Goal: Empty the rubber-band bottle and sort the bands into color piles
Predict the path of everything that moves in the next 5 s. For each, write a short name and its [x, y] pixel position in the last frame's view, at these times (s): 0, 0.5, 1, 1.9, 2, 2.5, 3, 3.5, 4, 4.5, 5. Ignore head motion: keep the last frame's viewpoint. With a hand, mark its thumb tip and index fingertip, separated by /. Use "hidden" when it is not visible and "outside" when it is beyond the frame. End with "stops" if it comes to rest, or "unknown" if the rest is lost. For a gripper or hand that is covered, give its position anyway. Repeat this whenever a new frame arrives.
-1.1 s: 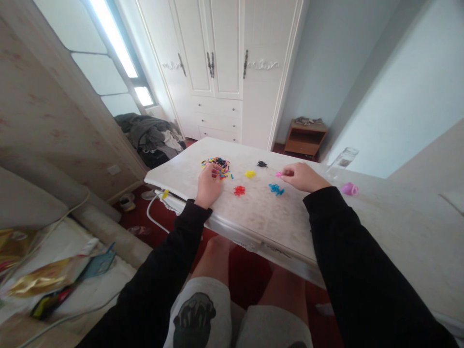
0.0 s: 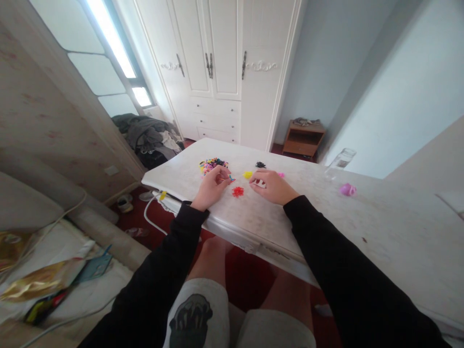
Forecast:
blue rubber band: [230, 179] [235, 181] [241, 181] [278, 186] hidden hidden hidden hidden hidden hidden hidden
blue rubber band: [230, 177] [230, 177] [230, 177] [230, 177] [230, 177] [230, 177] [230, 178] [232, 176] [233, 176] [243, 184] [247, 199]
left hand: [231, 181]/[228, 178] [235, 183]/[233, 178] [237, 186]/[235, 178] [234, 182]/[233, 177] [233, 182]/[233, 177] [221, 178]/[224, 172] [227, 183]/[232, 183] [230, 185]/[233, 184] [228, 179]/[231, 179] [240, 185]/[236, 185] [241, 185]/[236, 184]
right hand: [253, 185]/[250, 187] [242, 191]/[234, 188] [247, 183]/[240, 184] [275, 167]/[281, 183] [273, 169]/[281, 185] [275, 172]/[281, 186] [278, 168]/[280, 180] [278, 169]/[280, 180] [276, 170]/[278, 180] [251, 184]/[247, 184] [251, 193]/[249, 194]

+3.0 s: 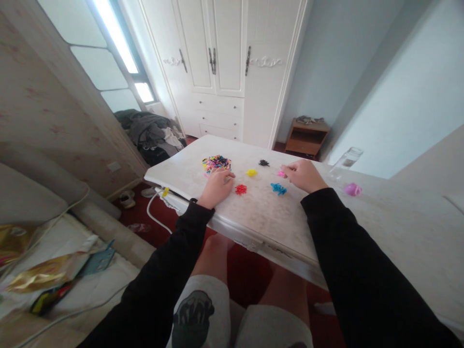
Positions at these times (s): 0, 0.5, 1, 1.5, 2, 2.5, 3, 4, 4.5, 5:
blue rubber band: [233, 176] [235, 174] [236, 173] [246, 182] [250, 197] [251, 198] [281, 183] hidden hidden hidden
yellow rubber band: hidden hidden hidden [241, 183] [241, 182] [238, 184] [235, 184] [243, 173] [248, 170] [250, 172]
left hand: [230, 181]/[235, 180] [232, 183]/[236, 182] [231, 177]/[234, 177] [243, 183]/[240, 183] [245, 182]/[239, 182] [239, 180]/[239, 178] [239, 178]/[238, 178] [243, 173]/[242, 173] [249, 168]/[250, 170] [248, 172]/[248, 172]
right hand: [282, 167]/[284, 179] [282, 167]/[284, 179] [279, 168]/[282, 179] [254, 182]/[251, 182] [254, 191]/[252, 193] [258, 193]/[255, 197] [286, 180]/[285, 182] [285, 177]/[282, 179] stops

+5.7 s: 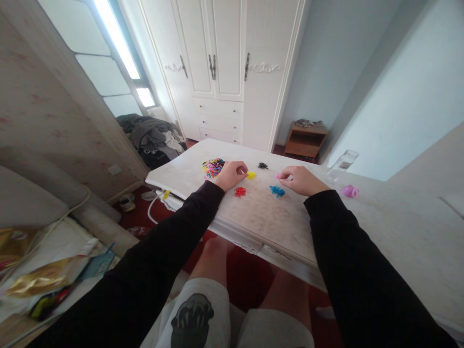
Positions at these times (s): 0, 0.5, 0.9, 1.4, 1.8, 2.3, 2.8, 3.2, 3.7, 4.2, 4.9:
left hand: [245, 174]/[246, 174] [244, 174]/[246, 174] [230, 159]/[231, 158] [212, 168]/[210, 169] [210, 170]/[208, 171] [210, 168]/[207, 168] [215, 171]/[215, 173] [216, 169]/[213, 171] [216, 172]/[212, 173] [216, 174]/[214, 174] [215, 169]/[210, 168]

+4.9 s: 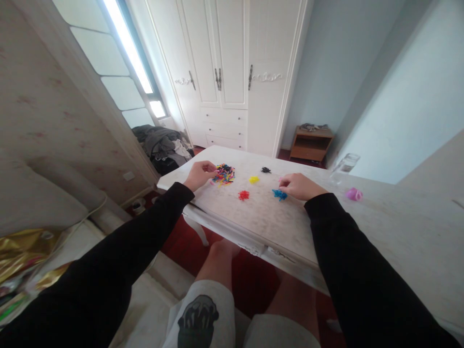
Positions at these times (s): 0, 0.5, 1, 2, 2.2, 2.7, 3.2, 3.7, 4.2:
pink rubber band: hidden hidden [248, 185] [249, 187] [250, 187] [238, 202] [258, 181] [284, 179] [283, 180]
left hand: [220, 173]/[215, 172] [236, 177]/[231, 174] [251, 186]/[245, 181] [252, 189]/[248, 181] [251, 187]/[248, 179] [246, 176]/[243, 171] stops
right hand: [281, 189]/[280, 191] [280, 186]/[279, 189] [271, 187]/[270, 190] [251, 189]/[248, 187] [252, 188]/[251, 187] [239, 204]/[239, 209] [260, 182]/[259, 187] [285, 178]/[284, 181] [285, 179]/[286, 180]

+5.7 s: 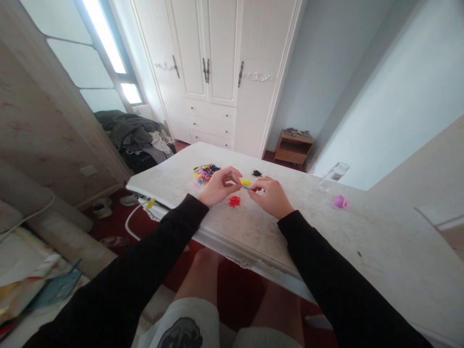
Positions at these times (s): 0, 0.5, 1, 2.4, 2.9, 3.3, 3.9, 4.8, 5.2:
blue rubber band: [245, 188] [261, 179] [269, 180] [273, 198] hidden hidden hidden hidden hidden
left hand: [243, 189]/[239, 180] [232, 197]/[238, 196] [231, 196]/[237, 197] [232, 195]/[237, 196] [232, 195]/[237, 196] [232, 195]/[237, 196] [227, 183]/[232, 180] [209, 175]/[212, 174] [209, 175]/[212, 174]
right hand: [250, 190]/[249, 195] [264, 183]/[263, 186] [274, 183]/[274, 188] [275, 196]/[277, 201] stops

